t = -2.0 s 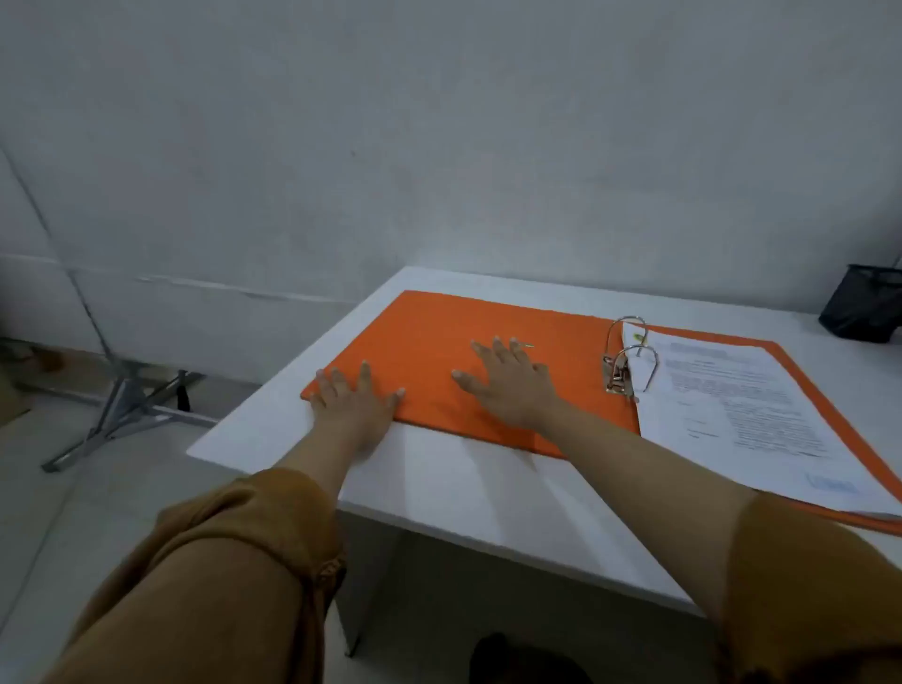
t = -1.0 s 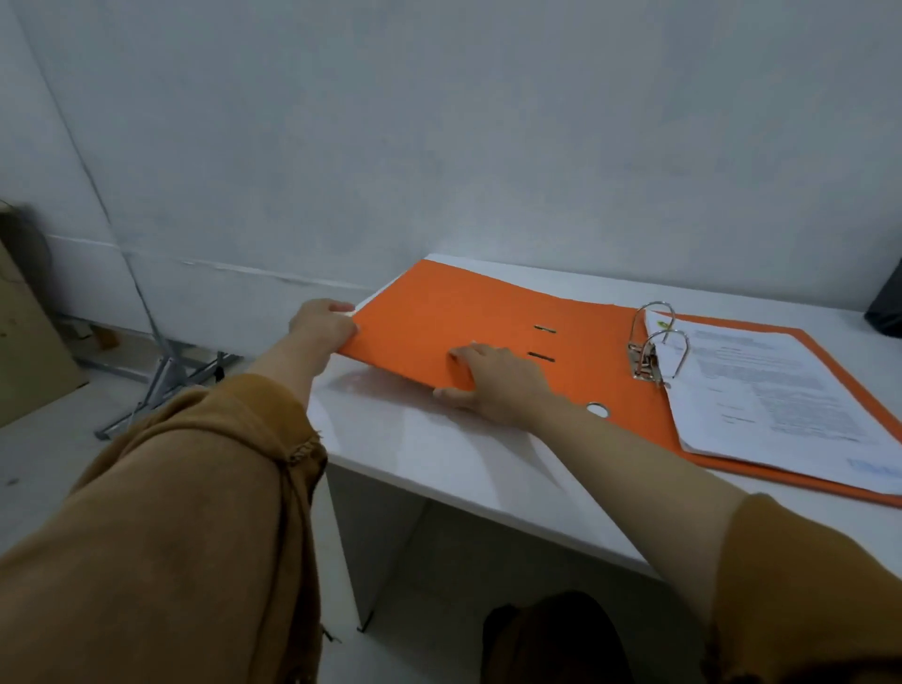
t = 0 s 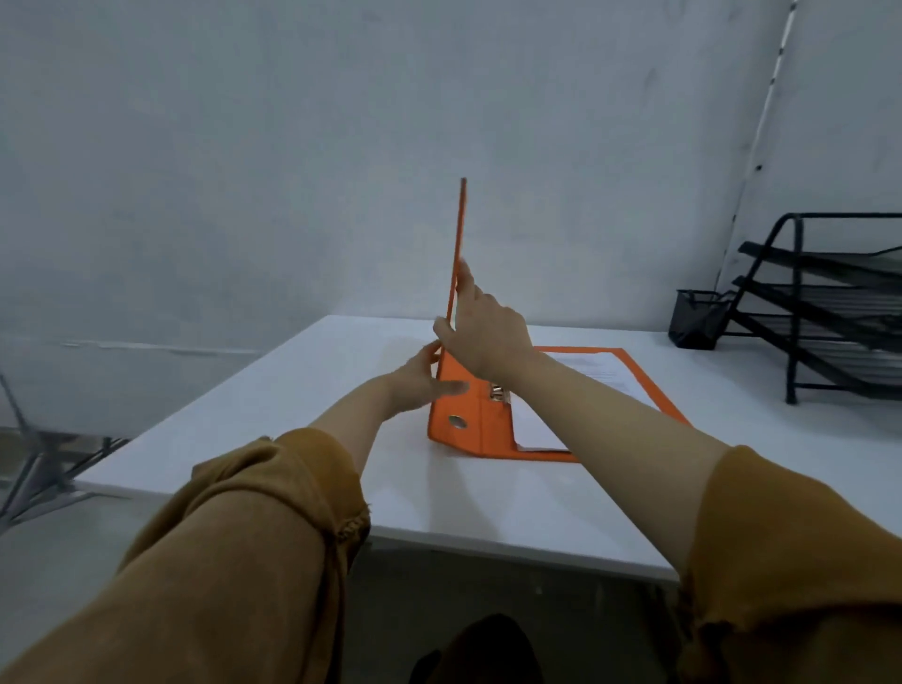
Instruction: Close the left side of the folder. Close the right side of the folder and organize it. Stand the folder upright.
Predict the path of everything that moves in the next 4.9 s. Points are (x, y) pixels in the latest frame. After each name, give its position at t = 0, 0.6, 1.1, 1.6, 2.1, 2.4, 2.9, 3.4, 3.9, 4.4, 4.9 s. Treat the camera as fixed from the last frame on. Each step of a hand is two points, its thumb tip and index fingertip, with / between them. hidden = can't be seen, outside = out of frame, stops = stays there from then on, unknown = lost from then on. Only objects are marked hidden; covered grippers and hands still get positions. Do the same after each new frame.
orange lever arch binder: (514, 384) (571, 368) (582, 383) (583, 384) (579, 388) (580, 389) (574, 388) (573, 387) (567, 385) (539, 376) (537, 369)
left hand: (470, 388)/(449, 345) (542, 368)/(518, 340) (561, 401)/(550, 360) (567, 429)/(551, 374) (554, 431)/(550, 387) (551, 407)/(547, 389) (495, 375)/(513, 373) (498, 369)/(515, 371) (497, 370)/(518, 368) (534, 378)/(542, 354) (517, 372)/(514, 346)
right hand: (442, 311)/(464, 249) (541, 334)/(646, 311) (660, 360)/(769, 374) (580, 388)/(581, 383) (570, 402)/(574, 390) (572, 400)/(575, 391) (503, 397)/(529, 377) (476, 399)/(512, 376) (525, 408)/(529, 415) (658, 384)/(629, 374) (561, 401)/(558, 347)

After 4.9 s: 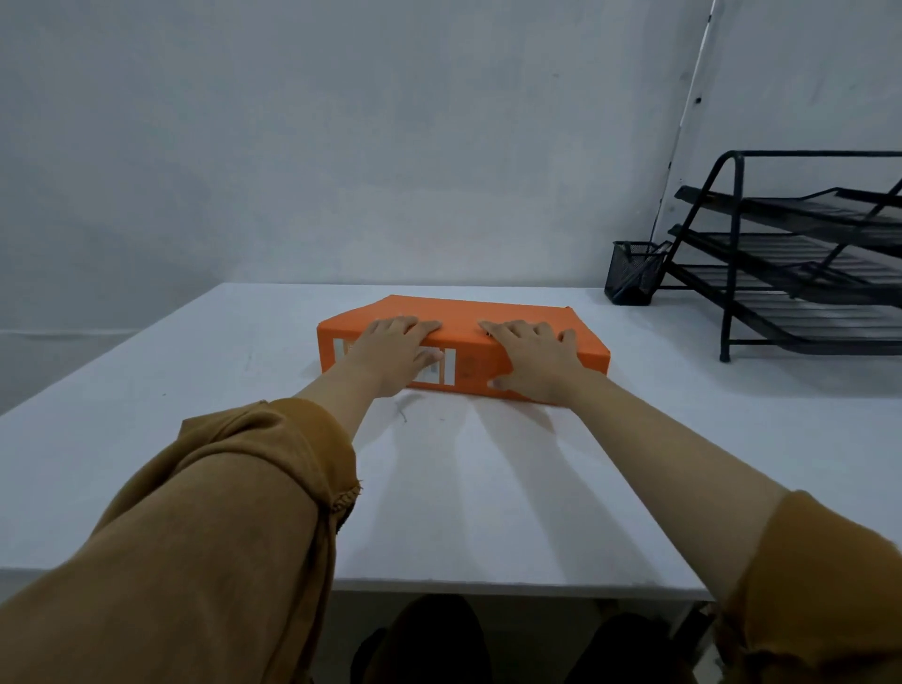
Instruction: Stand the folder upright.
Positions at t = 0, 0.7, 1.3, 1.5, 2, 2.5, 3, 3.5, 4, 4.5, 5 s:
orange lever arch binder: (462, 341) (467, 336) (469, 336) (467, 338) (449, 299) (414, 248) (463, 233) (505, 230) (524, 232) (524, 230) (514, 229)
left hand: (436, 349)/(434, 316) (404, 330)/(379, 308) (374, 350)/(354, 318) (367, 352)/(352, 319) (351, 257)/(347, 217) (361, 143)/(348, 70) (464, 111)/(453, 32) (536, 105)/(540, 22) (562, 108)/(581, 27) (530, 204)/(494, 160) (500, 256)/(480, 227)
right hand: (487, 379)/(483, 316) (492, 374)/(483, 311) (494, 374)/(484, 312) (493, 376)/(483, 312) (473, 344)/(487, 277) (420, 311)/(460, 260) (462, 299)/(496, 266) (495, 303)/(529, 274) (508, 304)/(541, 278) (544, 279)/(539, 267) (523, 256)/(513, 247)

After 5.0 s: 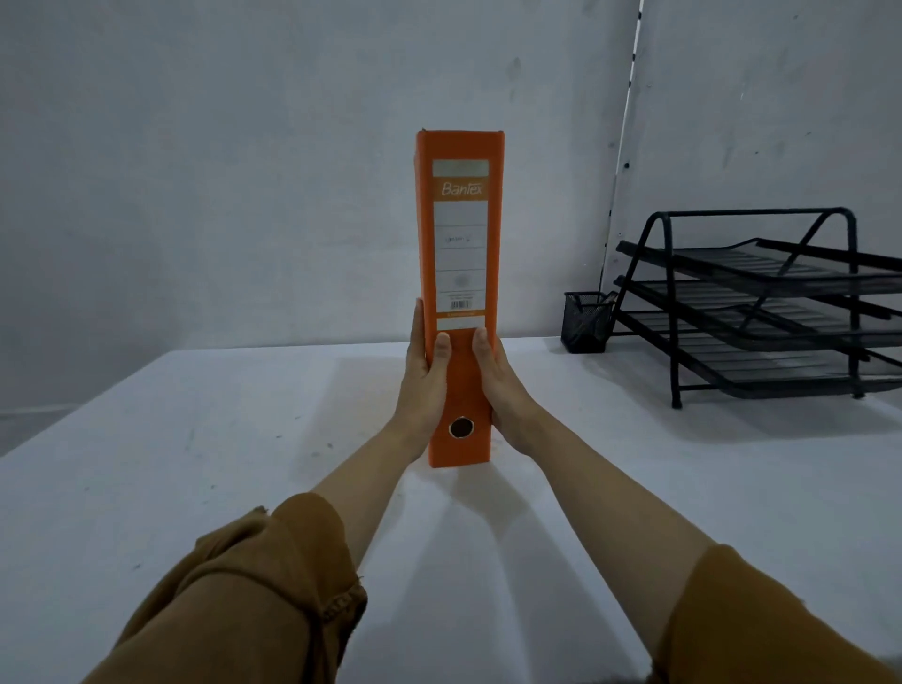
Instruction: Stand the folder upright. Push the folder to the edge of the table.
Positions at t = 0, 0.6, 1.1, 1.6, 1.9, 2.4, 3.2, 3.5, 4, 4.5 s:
orange lever arch binder: (459, 298) (359, 303) (184, 315) (82, 317) (63, 311) (71, 297) (59, 287) (61, 281) (79, 276) (80, 274)
left hand: (445, 325)/(426, 295) (335, 332)/(327, 308) (151, 349)/(151, 322) (45, 348)/(45, 321) (59, 361)/(28, 333) (77, 405)/(65, 382) (55, 392)/(48, 377) (54, 385)/(38, 368) (65, 374)/(48, 356) (67, 374)/(57, 370)
right hand: (469, 324)/(461, 313) (360, 331)/(382, 321) (169, 346)/(233, 333) (47, 348)/(142, 330) (63, 355)/(125, 330) (92, 406)/(139, 368) (81, 402)/(124, 363) (83, 400)/(123, 360) (102, 391)/(134, 354) (110, 391)/(137, 358)

